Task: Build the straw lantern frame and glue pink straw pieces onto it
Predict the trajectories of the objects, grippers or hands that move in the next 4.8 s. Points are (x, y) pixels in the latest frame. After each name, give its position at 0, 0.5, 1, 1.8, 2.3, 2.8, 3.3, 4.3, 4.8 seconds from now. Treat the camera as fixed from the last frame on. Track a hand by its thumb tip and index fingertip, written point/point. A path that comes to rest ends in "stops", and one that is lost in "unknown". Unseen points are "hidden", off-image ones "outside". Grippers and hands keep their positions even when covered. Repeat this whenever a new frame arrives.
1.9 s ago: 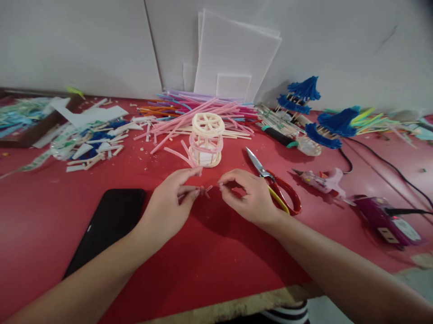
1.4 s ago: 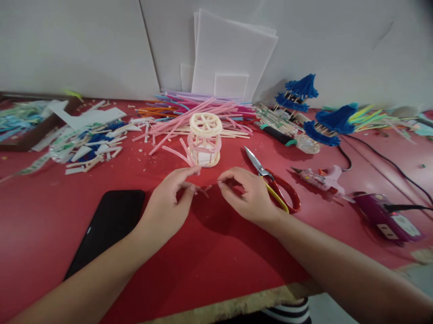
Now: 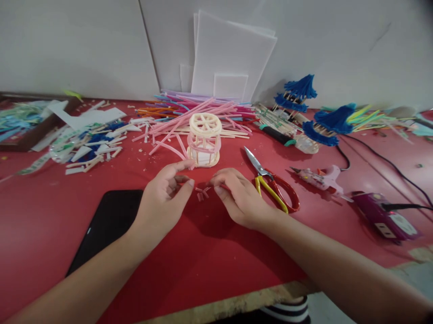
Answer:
small bunch of pink straws: (177, 150) (178, 151) (186, 154) (205, 172) (205, 177) (198, 180) (197, 182) (196, 179) (193, 177)
left hand: (194, 180)/(192, 163) (191, 183)/(192, 163) (192, 180)/(199, 168) (215, 196)/(218, 192) (219, 204)/(202, 191) (219, 202)/(205, 194) (218, 214)/(207, 193) (218, 198)/(204, 188) (214, 192)/(206, 186)
right hand: (219, 188)/(216, 194) (214, 197)/(211, 202) (214, 195)/(208, 200) (217, 186)/(220, 191) (214, 196)/(218, 200) (211, 212)/(207, 195) (215, 207)/(205, 200) (220, 206)/(215, 210) (225, 186)/(218, 165)

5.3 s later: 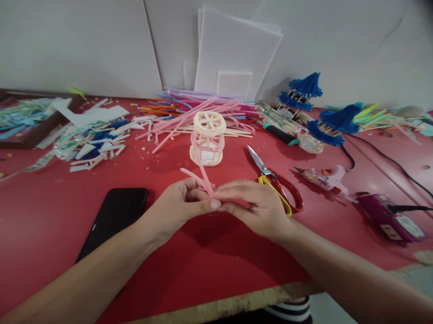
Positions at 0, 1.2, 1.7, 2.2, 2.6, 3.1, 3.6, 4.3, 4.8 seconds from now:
small bunch of pink straws: (202, 180) (198, 184) (187, 185) (192, 186) (193, 178) (197, 176) (197, 177) (204, 166) (209, 165)
left hand: (222, 208)/(213, 194) (224, 207)/(218, 197) (222, 198)/(215, 197) (225, 207)/(221, 200) (223, 195)/(216, 192) (222, 195)/(218, 198) (224, 198)/(221, 204) (218, 193)/(218, 191) (212, 193)/(217, 187)
right hand: (220, 205)/(209, 199) (222, 202)/(214, 202) (223, 203)/(218, 202) (218, 207)/(222, 212) (224, 198)/(219, 206) (222, 200)/(219, 201) (218, 204)/(222, 207) (212, 199)/(212, 202) (282, 199)/(281, 193)

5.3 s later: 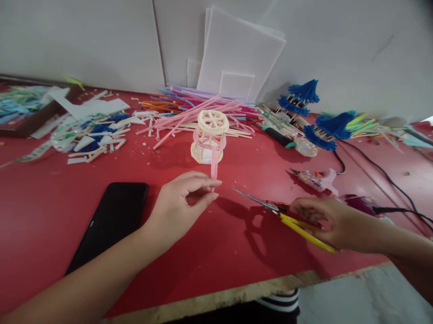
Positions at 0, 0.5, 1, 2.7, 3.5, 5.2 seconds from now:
cream and pink straw lantern frame: (210, 137) (210, 137) (210, 137) (210, 137) (210, 137) (196, 137)
red and yellow handled scissors: (287, 215) (302, 234) (296, 240) (288, 165) (259, 149) (265, 151)
pink hot glue gun: (318, 181) (318, 181) (318, 181) (318, 181) hidden (329, 187)
small bunch of pink straws: (214, 167) (226, 176) (231, 184) (205, 160) (212, 165) (243, 166)
left hand: (214, 193)/(220, 185) (223, 206)/(231, 196) (226, 214)/(234, 206) (200, 182)/(211, 176) (199, 188)/(214, 184) (216, 155)/(194, 123)
right hand: (297, 229)/(297, 226) (284, 245)/(299, 241) (278, 252)/(300, 244) (273, 170)/(287, 179) (257, 150)/(264, 153) (343, 181)/(318, 177)

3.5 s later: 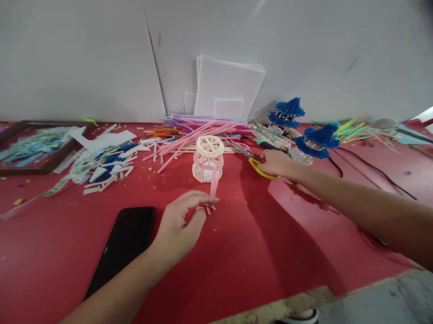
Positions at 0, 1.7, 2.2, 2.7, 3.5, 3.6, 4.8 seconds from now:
cream and pink straw lantern frame: (208, 158) (198, 160) (207, 192) (194, 180) (200, 183) (201, 183) (180, 168)
pink hot glue gun: hidden (326, 195) (310, 199) (282, 205) (271, 216) (271, 215) (273, 188)
small bunch of pink straws: (214, 183) (243, 182) stops
left hand: (204, 207)/(218, 202) (217, 175)/(195, 149) (224, 212)/(197, 170) (209, 199)/(190, 162) (214, 205)/(199, 161) (215, 205)/(200, 161) (194, 182)/(180, 159)
right hand: (256, 163)/(263, 166) (344, 188)/(319, 185) unknown

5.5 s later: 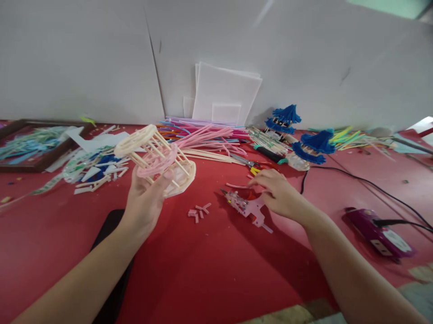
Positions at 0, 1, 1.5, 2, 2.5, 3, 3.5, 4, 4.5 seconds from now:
cream and pink straw lantern frame: (156, 161) (162, 162) (163, 162) (166, 164) (193, 182) (202, 184) stops
red and yellow handled scissors: (255, 168) (245, 162) (237, 158) (258, 172) stops
small bunch of pink straws: (237, 186) (240, 185) (235, 169) (239, 171) stops
left hand: (179, 174)/(159, 165) (179, 175)/(163, 178) (179, 173)/(165, 172) (187, 182)/(170, 166) (208, 207)/(189, 170) (212, 214)/(193, 178) (214, 215)/(200, 185) (213, 218)/(198, 179) (212, 217)/(199, 186)
right hand: (267, 193)/(247, 188) (248, 176)/(244, 179) (240, 168)/(234, 170) unknown

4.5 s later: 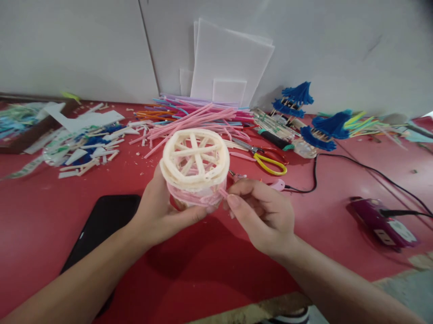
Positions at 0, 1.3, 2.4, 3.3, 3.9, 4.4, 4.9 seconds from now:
cream and pink straw lantern frame: (196, 169) (195, 169) (193, 162) (193, 161) (187, 158) (208, 174) (210, 174)
short pink straw piece: (223, 193) (221, 193) (211, 186) (203, 183) (207, 174) hidden hidden
left hand: (209, 206)/(195, 173) (210, 204)/(196, 165) (205, 192)/(177, 154) (203, 186)/(175, 151) (200, 182)/(173, 153) (212, 201)/(196, 160) (213, 203)/(196, 159)
right hand: (228, 198)/(228, 207) (224, 196)/(228, 210) (223, 210)/(214, 194) (206, 230)/(199, 192) (222, 231)/(202, 211) (221, 198)/(220, 189) (227, 191)/(224, 190)

